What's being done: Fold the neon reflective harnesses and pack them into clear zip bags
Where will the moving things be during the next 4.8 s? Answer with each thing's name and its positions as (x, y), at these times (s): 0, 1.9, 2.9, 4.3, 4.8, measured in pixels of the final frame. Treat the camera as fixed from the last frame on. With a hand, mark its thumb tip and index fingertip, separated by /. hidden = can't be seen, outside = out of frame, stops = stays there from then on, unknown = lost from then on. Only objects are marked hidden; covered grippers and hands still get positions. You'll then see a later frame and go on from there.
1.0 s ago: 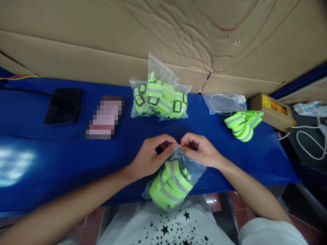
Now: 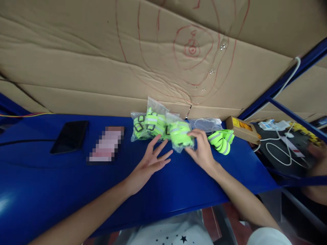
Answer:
zip bag packed with a neon harness: (180, 133) (183, 125) stops
neon reflective harness: (221, 141) (193, 151) (194, 152) hidden hidden
left hand: (165, 159)/(161, 136) (168, 177)/(172, 174) (160, 179)/(173, 162) unknown
right hand: (185, 146)/(185, 136) (241, 119)/(247, 112) (172, 171)/(169, 163) unknown

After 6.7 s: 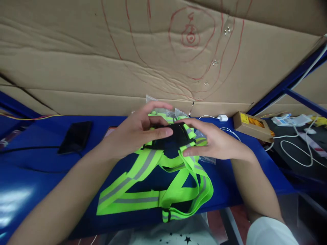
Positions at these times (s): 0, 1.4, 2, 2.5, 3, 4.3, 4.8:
neon reflective harness: (166, 174) (168, 166) (163, 168) (165, 168) (167, 166) (176, 160) (177, 151)
left hand: (175, 133)/(173, 112) (173, 127)/(171, 125) (181, 148)/(180, 123) (184, 137)/(184, 126) (190, 151)/(189, 135) (193, 155)/(195, 157) (190, 150)/(183, 153)
right hand: (184, 158)/(174, 122) (178, 135)/(175, 129) (171, 145)/(159, 129) (168, 141)/(164, 109) (177, 130)/(175, 131) (184, 113)/(182, 125) (193, 114)/(190, 103)

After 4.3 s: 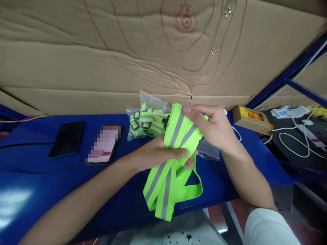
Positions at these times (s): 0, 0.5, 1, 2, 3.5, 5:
neon reflective harness: (175, 160) (176, 151) (183, 153) (180, 156) (170, 153) (175, 137)
left hand: (193, 154)/(196, 155) (190, 149)/(182, 151) (195, 177)/(203, 160) (185, 164)/(193, 166) (182, 156)/(191, 150) (186, 150)/(189, 135)
right hand: (181, 109)/(180, 122) (192, 110)/(188, 97) (196, 130)/(200, 101) (179, 117)/(173, 118) (160, 144)/(160, 127) (169, 126)/(174, 107)

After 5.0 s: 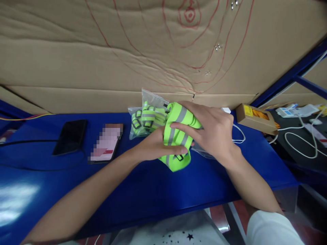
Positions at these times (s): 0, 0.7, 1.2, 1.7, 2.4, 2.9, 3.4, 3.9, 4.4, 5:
neon reflective harness: (178, 136) (175, 148) (177, 144) (184, 132) (185, 136) (181, 138) (165, 119) (167, 123) (168, 123) (152, 147)
clear zip bag: (203, 152) (203, 152) (203, 152) (203, 152) (203, 152) (203, 152) (203, 152) (203, 152) (203, 152) (194, 143)
left hand: (189, 150)/(191, 134) (189, 157)/(191, 153) (190, 150)/(187, 139) (191, 157)/(191, 142) (188, 151)/(185, 152) (186, 154)/(179, 109) (169, 119)/(160, 100) (175, 136)/(162, 108) (178, 135)/(165, 110) (160, 156)/(162, 140)
right hand: (172, 126)/(177, 105) (175, 123)/(171, 121) (169, 123)/(169, 108) (182, 115)/(181, 106) (179, 112)/(173, 126) (170, 122)/(170, 129) (178, 110)/(171, 111) (173, 119)/(173, 109) (178, 109)/(172, 105) (188, 156)/(182, 149)

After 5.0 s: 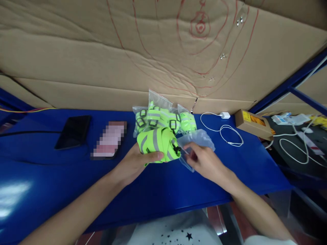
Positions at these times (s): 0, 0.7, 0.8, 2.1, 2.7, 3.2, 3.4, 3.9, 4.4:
neon reflective harness: (158, 145) (162, 148) (162, 148) (168, 152) (166, 149) (164, 153) (166, 157) (171, 160) (169, 158)
clear zip bag: (197, 144) (196, 145) (194, 144) (193, 142) (189, 139) (199, 148) (196, 150) (195, 151) (194, 151)
left hand: (167, 154)/(167, 139) (172, 155)/(161, 140) (172, 155)/(160, 139) (169, 158)/(168, 142) (168, 157)/(165, 139) (176, 161)/(174, 144) (176, 161)/(173, 141) stops
right hand: (190, 156)/(185, 149) (181, 150)/(183, 145) (181, 151)/(183, 145) (177, 156)/(179, 159) (177, 160)/(177, 156) (168, 167)/(166, 148) (163, 177)/(165, 146) (166, 177)/(170, 142) (165, 179)/(165, 147)

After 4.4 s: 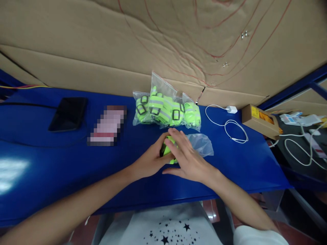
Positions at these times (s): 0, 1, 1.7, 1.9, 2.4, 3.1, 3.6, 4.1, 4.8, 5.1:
neon reflective harness: (170, 150) (170, 150) (168, 137) (168, 137) (178, 137) (171, 154) (167, 150) (167, 160) (172, 158) (175, 160)
clear zip bag: (198, 145) (197, 146) (181, 137) (183, 137) (190, 133) (159, 177) (160, 172) (160, 179) (169, 169) (175, 169)
left hand: (177, 152)/(178, 133) (178, 153)/(170, 145) (171, 140)/(163, 132) (168, 136)/(162, 135) (172, 155)/(165, 128) (174, 163)/(176, 129) (172, 148)/(166, 131) (175, 155)/(173, 145) (179, 189)/(177, 134) (183, 186)/(184, 142)
right hand: (164, 171)/(167, 138) (160, 167)/(171, 135) (173, 155)/(173, 158) (167, 158)/(169, 158) (185, 152)/(193, 145) (183, 163)/(186, 153) (181, 158)/(184, 138) (186, 156)/(183, 144) (188, 160)/(181, 155) (185, 162)/(179, 153)

